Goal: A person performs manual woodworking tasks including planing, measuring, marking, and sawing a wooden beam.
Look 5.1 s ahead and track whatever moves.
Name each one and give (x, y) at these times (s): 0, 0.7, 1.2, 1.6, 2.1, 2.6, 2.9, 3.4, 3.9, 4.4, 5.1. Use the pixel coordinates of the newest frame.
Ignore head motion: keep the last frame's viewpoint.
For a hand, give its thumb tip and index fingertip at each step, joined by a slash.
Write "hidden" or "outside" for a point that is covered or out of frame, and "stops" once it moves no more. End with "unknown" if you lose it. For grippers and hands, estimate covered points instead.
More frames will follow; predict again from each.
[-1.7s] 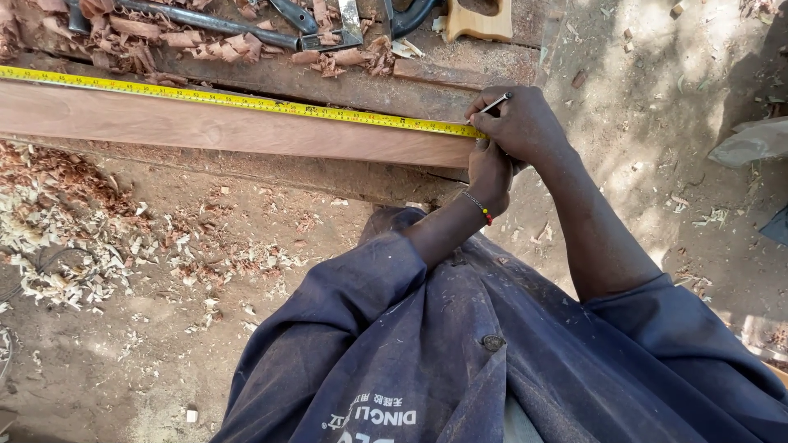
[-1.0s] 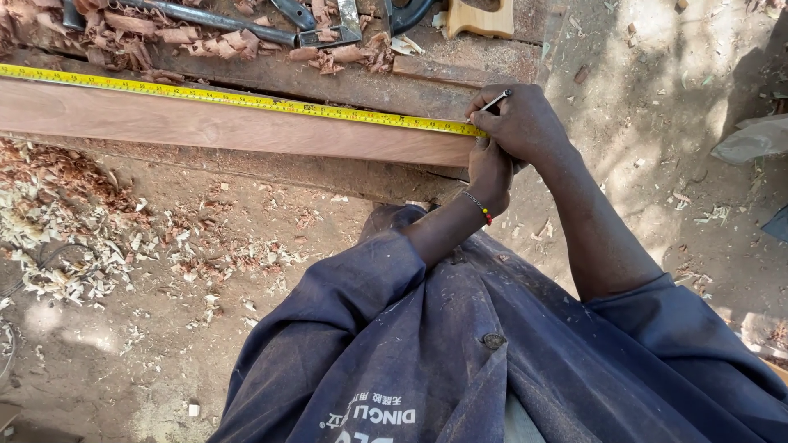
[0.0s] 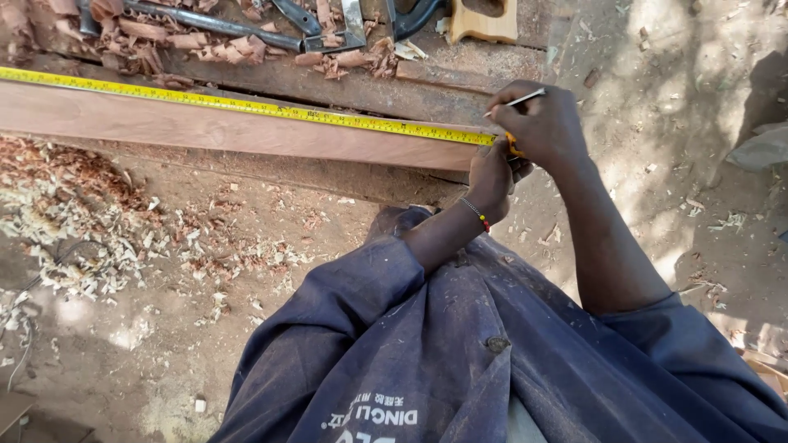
yellow tape measure: (507, 144) (274, 121) (233, 78) outside outside stops
silver marking pen: (520, 100) (570, 104) (508, 148) (515, 194) (547, 217) (499, 187) (471, 187) (471, 180) (470, 184) (472, 184) (503, 153)
metal try square: (350, 25) (350, 25) (350, 25) (350, 25) outside (416, 67) (451, 130) (454, 137) (451, 141) (453, 138) (454, 136)
left hand: (511, 141)/(517, 144) (240, 110)/(241, 95) (204, 54)/(209, 55) outside (340, 25)/(347, 23) (410, 127)/(421, 117) (428, 188)/(434, 178) (423, 199)/(451, 139) (419, 195)/(449, 142) (421, 187)/(454, 139) (422, 185)/(452, 139)
right hand: (494, 108)/(486, 108) (535, 107)/(527, 100) (482, 150)/(475, 144) (488, 188)/(483, 183) (510, 210)/(506, 211) (479, 191)/(465, 184) (447, 183)/(439, 194) (453, 175)/(441, 187) (454, 178)/(439, 186) (451, 176)/(443, 193) (499, 145)/(485, 139)

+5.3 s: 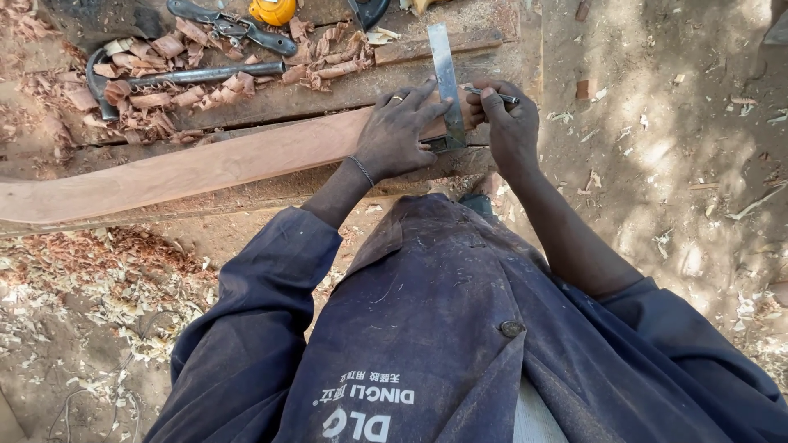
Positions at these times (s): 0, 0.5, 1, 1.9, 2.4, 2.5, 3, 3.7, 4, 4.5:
silver marking pen: (495, 95) (487, 129) (501, 146) (521, 165) hidden hidden hidden hidden (593, 31) (589, 132)
long curved wooden beam: (228, 161) (228, 161) (228, 161) (231, 187) (195, 207) (155, 207) (229, 191) (222, 129) (251, 97) (256, 119)
metal try square: (447, 89) (448, 87) (453, 89) (516, 87) (519, 73) (500, 48) (527, 46) outside outside (562, 67)
left hand: (434, 157)/(450, 102) (434, 156)/(450, 101) (436, 153)/(452, 102) (441, 171)/(424, 118) (437, 192)/(430, 141) (445, 185)/(419, 121) (174, 188)/(202, 193) (231, 124)/(247, 130) (471, 85)/(474, 20) (487, 102)/(488, 48)
right hand: (487, 89)/(472, 87) (486, 119)/(474, 125) (484, 149)/(473, 166) (512, 129)/(502, 127) (509, 128)/(494, 132) (497, 104)/(485, 109) (521, 135)/(523, 135) (543, 58)/(532, 64) outside/(587, 5) (567, 130)/(560, 143)

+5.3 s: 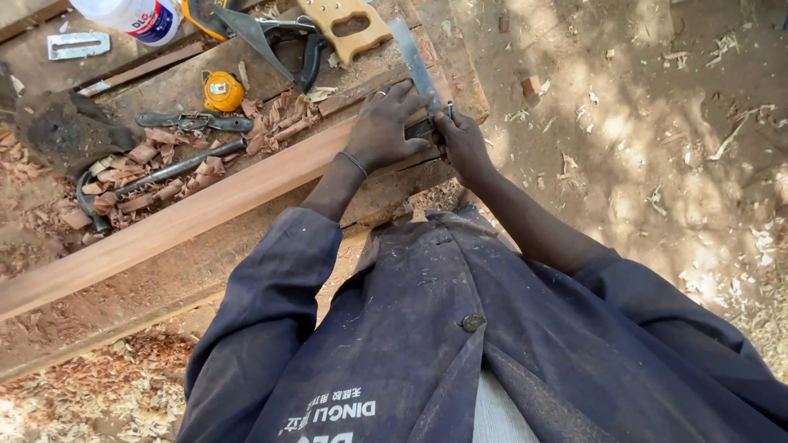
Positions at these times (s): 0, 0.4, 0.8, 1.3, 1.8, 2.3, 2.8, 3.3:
silver marking pen: (449, 112) (481, 114) (497, 122) (497, 108) (495, 106) (464, 84) (462, 96) (456, 71)
right hand: (437, 111)/(434, 129) (466, 115)/(454, 124) (493, 106)/(475, 112) (509, 92)/(481, 106) (506, 93)/(478, 105) (458, 83)/(450, 74) (449, 93)/(441, 96) (444, 72)/(446, 72)

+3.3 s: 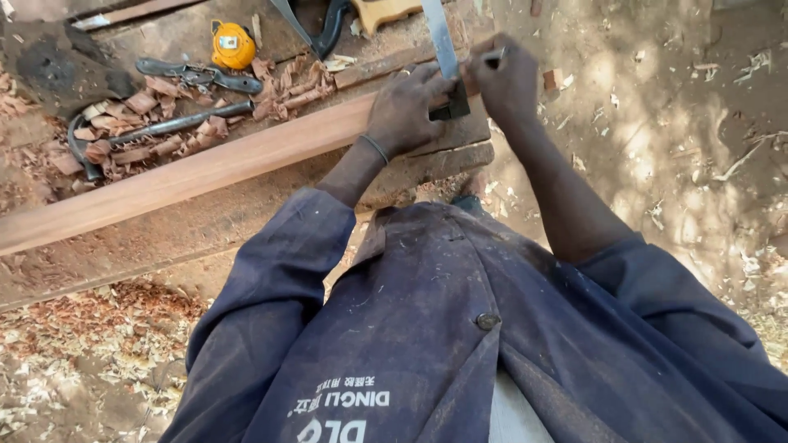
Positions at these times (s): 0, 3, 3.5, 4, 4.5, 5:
long curved wooden beam: (228, 160) (228, 160) (154, 175) (204, 151) (199, 152) (246, 136)
metal try square: (443, 49) (182, 15) stops
hand saw with wooden handle: (387, 10) (387, 10) (387, 10) (387, 10) outside outside
left hand: (440, 118)/(453, 76) (393, 73)/(382, 24) (436, 116)/(419, 58) (420, 89)/(410, 51) (414, 70)/(416, 49) (438, 77)/(432, 44)

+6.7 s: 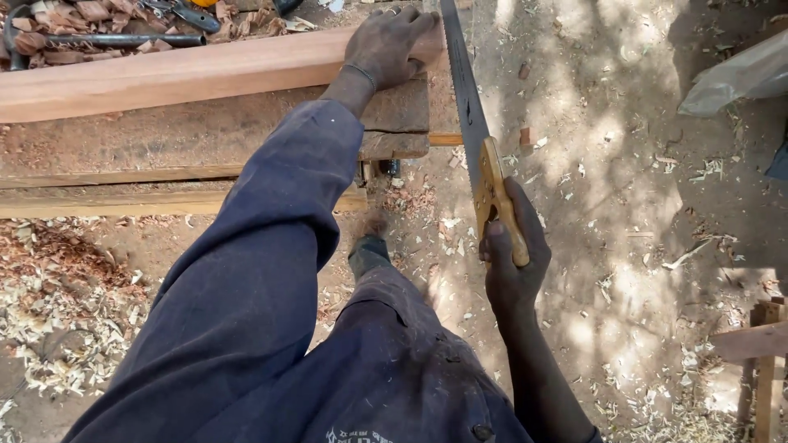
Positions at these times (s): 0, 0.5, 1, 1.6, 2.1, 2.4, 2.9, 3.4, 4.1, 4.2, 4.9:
hand saw with wooden handle: (473, 123) (468, 153) (470, 171) (470, 168) outside outside (465, 205) (454, 139) (457, 167) (457, 147) (438, 17)
left hand: (421, 61)/(434, 18) (423, 65)/(434, 19) (422, 60)/(436, 18) (422, 59)/(439, 20) (428, 72)/(429, 8) (405, 75)/(395, 15) (404, 69)/(393, 23) (456, 55)/(434, 50) (403, 61)/(384, 25) (421, 60)/(407, 38) (404, 42)/(411, 44)
right hand: (497, 223)/(507, 183) (495, 266)/(508, 229) (506, 291)/(519, 253) (510, 276)/(524, 244) (470, 78)/(477, 49) (475, 77)/(482, 43) (507, 318)/(529, 279) (486, 239)/(508, 213) (488, 272)/(508, 241) (487, 243)/(508, 215) (466, 125)/(480, 98)

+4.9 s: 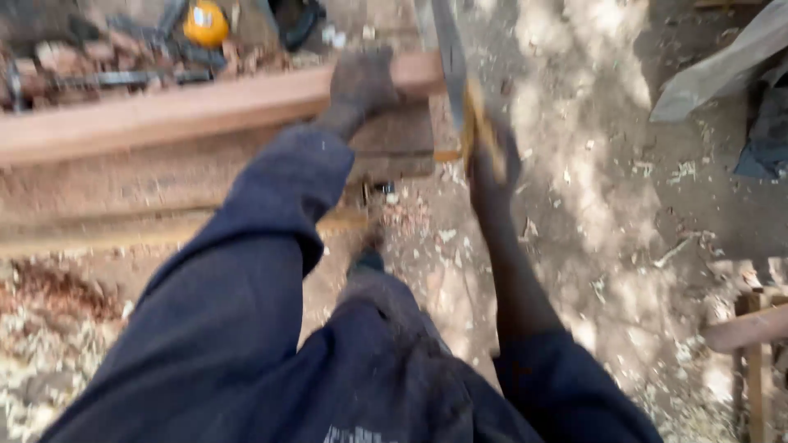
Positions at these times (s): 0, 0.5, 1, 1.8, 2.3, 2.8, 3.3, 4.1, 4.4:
long curved wooden beam: (219, 107) (218, 133) (225, 108) (212, 125) (213, 113) (223, 144) (227, 120) (209, 124) (216, 122)
hand saw with wooden handle: (456, 68) (480, 185) (502, 227) (466, 85) (463, 84) (482, 180) (501, 237) (448, 46) (492, 223)
left hand: (403, 78)/(409, 80) (408, 88)/(390, 56) (419, 103)/(401, 68) (415, 107)/(397, 74) (412, 93)/(415, 85) (416, 112)/(398, 86) (411, 111)/(396, 80) (408, 109)/(395, 85) (412, 100)/(398, 72)
right hand: (483, 162)/(493, 136) (515, 324)/(526, 291) (534, 323)/(543, 293) (494, 147)/(494, 120) (500, 181)/(513, 158) (513, 247)/(529, 227) (532, 311)/(540, 279) (479, 108)/(489, 87) (529, 310)/(541, 284)

